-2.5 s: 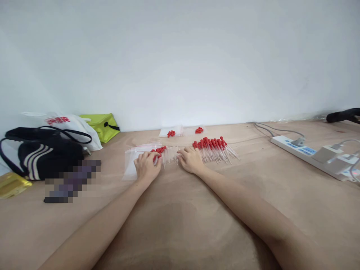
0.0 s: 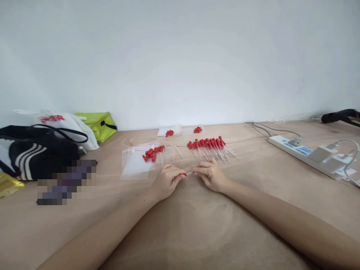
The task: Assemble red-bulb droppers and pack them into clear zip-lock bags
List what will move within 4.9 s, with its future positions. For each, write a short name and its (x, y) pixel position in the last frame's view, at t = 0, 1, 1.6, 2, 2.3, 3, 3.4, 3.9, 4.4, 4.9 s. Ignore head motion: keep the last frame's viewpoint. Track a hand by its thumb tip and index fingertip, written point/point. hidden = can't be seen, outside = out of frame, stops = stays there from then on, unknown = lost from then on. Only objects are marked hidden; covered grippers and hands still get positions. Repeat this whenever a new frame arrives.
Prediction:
red rubber bulb: (183, 175) (183, 175) (182, 174) (182, 176) (181, 176) (208, 144) hidden hidden hidden hidden
red rubber bulb: hidden hidden hidden hidden hidden hidden hidden (149, 159) (170, 162) (176, 170)
clear glass dropper tube: (179, 151) (179, 151) (179, 151) (179, 151) (179, 151) (179, 151) (179, 151) (180, 151) (193, 168) (193, 167)
left hand: (184, 175)/(187, 177) (183, 174)/(186, 175) (185, 174)/(186, 175) (184, 175)/(181, 179) (183, 176)/(181, 179) (163, 161)/(162, 157) (161, 160)/(160, 158) (156, 158)/(152, 158) (168, 164)/(166, 164) (179, 170)/(179, 171)
right hand: (197, 173)/(190, 174) (199, 172)/(195, 175) (194, 174)/(192, 175) (196, 172)/(195, 175) (196, 173)/(195, 176) (207, 146)/(208, 144) (191, 151)/(191, 151) (185, 155)/(186, 152) (200, 172)/(202, 168) (198, 167)/(200, 169)

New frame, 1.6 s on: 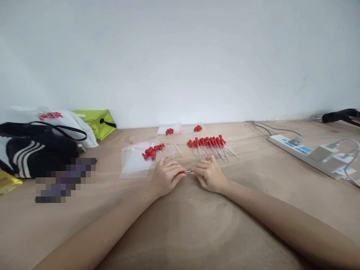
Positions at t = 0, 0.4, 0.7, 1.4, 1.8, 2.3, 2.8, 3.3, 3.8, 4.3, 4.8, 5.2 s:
red rubber bulb: (182, 173) (181, 174) (180, 175) (208, 143) hidden hidden hidden hidden hidden hidden hidden hidden
red rubber bulb: hidden hidden hidden hidden hidden (149, 157) (169, 161) (176, 168) (178, 166) (181, 173) stops
clear glass dropper tube: (178, 150) (178, 150) (178, 150) (178, 150) (178, 150) (180, 150) (193, 167) (192, 165) (189, 167) (190, 173) stops
left hand: (184, 173)/(186, 173) (184, 174)/(181, 177) (183, 175)/(180, 177) (163, 160)/(161, 155) (160, 158)/(159, 156) (155, 156)/(151, 156) (167, 163)/(166, 163) (179, 169)/(179, 170) (180, 168)/(182, 167) (182, 173)/(184, 176) (184, 176)/(185, 177) (184, 175)/(184, 176)
right hand: (194, 173)/(192, 174) (196, 171)/(194, 173) (196, 172)/(194, 174) (207, 145)/(208, 143) (191, 150)/(191, 149) (185, 153)/(185, 151) (199, 170)/(201, 167) (197, 166)/(200, 168) (195, 168)/(196, 170) (194, 171)/(196, 175) (192, 172)/(192, 178) (189, 172)/(189, 177)

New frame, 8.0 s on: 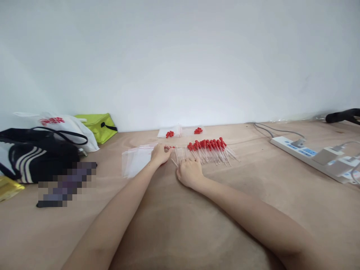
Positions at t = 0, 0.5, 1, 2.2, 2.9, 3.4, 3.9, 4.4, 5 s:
red rubber bulb: (167, 149) (171, 170) (175, 175) (177, 183) (177, 178) (205, 148) hidden hidden hidden
clear glass dropper tube: hidden (195, 165) (190, 173) (189, 179) (186, 178) hidden hidden hidden hidden
red rubber bulb: hidden hidden hidden hidden hidden hidden hidden (165, 147) (156, 163)
left hand: (172, 148)/(170, 150) (171, 172)/(175, 170) (179, 176)/(179, 176) (182, 183)/(182, 185) (181, 179)/(182, 179) (176, 175)/(177, 168) (167, 156)/(166, 158) (165, 147)/(163, 150) (160, 164)/(162, 162)
right hand: (178, 168)/(181, 168) (205, 168)/(203, 171) (200, 173)/(198, 175) (195, 177)/(193, 181) (190, 180)/(190, 181) (206, 148)/(206, 149) (188, 155)/(191, 156) (181, 157)/(183, 158) (174, 159)/(176, 160)

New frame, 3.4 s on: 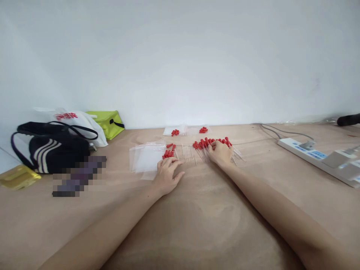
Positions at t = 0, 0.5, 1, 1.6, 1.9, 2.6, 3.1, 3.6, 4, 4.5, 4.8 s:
red rubber bulb: hidden hidden (170, 145) (163, 159) (169, 166) (183, 171) (183, 174) (182, 179) (182, 177) (218, 147) hidden
clear glass dropper tube: hidden hidden hidden hidden (182, 158) (195, 170) (194, 173) (193, 177) (192, 175) hidden hidden
left hand: (182, 172)/(183, 164) (172, 153)/(171, 155) (170, 145)/(169, 148) (166, 160)/(168, 158) (173, 167)/(173, 166) (185, 172)/(188, 172) (185, 175)/(187, 176) (188, 180)/(187, 181) (188, 178)/(187, 179) (183, 174)/(185, 164) (182, 172)/(182, 168)
right hand: (211, 146)/(211, 148) (194, 153)/(196, 154) (186, 155)/(188, 155) (179, 157)/(181, 158) (189, 161)/(189, 162) (204, 171)/(200, 173) (202, 172)/(198, 175) (199, 175)/(196, 180) (195, 175)/(193, 178) (218, 147)/(218, 148) (208, 148)/(209, 149)

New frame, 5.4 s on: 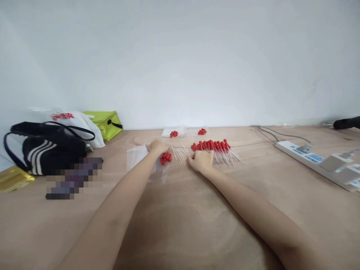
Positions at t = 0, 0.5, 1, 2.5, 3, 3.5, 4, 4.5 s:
red rubber bulb: hidden (168, 143) (181, 174) (182, 178) (180, 177) (178, 178) (179, 174) (202, 148)
clear glass dropper tube: hidden (196, 157) (196, 168) (191, 176) (190, 176) (191, 177) (189, 174) hidden
left hand: (170, 147)/(164, 149) (167, 144)/(170, 143) (183, 177)/(179, 177) (185, 179)/(186, 181) (185, 178)/(185, 179) (184, 179)/(184, 181) (184, 175)/(185, 176) (175, 169)/(176, 162)
right hand: (192, 156)/(194, 160) (198, 159)/(197, 158) (202, 170)/(197, 170) (196, 176)/(194, 178) (195, 175)/(191, 177) (199, 176)/(197, 181) (195, 176)/(194, 178) (202, 151)/(202, 150)

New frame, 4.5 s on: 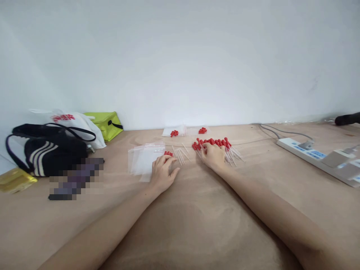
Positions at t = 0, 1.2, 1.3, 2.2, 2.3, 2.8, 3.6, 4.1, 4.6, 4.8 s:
red rubber bulb: hidden (163, 158) (161, 158) (183, 171) (182, 169) (183, 171) (181, 175) (179, 173) (180, 176) (180, 171)
clear glass dropper tube: hidden hidden (188, 154) (198, 166) (196, 167) (194, 171) (192, 174) (191, 173) (192, 175) (191, 172)
left hand: (177, 168)/(177, 161) (166, 160)/(164, 157) (164, 160)/(163, 157) (183, 172)/(186, 172) (183, 170)/(185, 170) (185, 172)/(188, 173) (188, 176)/(187, 178) (185, 176)/(186, 175) (187, 177)/(188, 177) (183, 172)/(183, 166)
right hand: (203, 149)/(203, 148) (187, 154)/(190, 155) (189, 154)/(191, 155) (203, 167)/(201, 169) (201, 168)/(200, 171) (199, 170)/(196, 173) (199, 174)/(195, 178) (198, 173)/(196, 176) (197, 174)/(196, 180) (195, 173)/(195, 175)

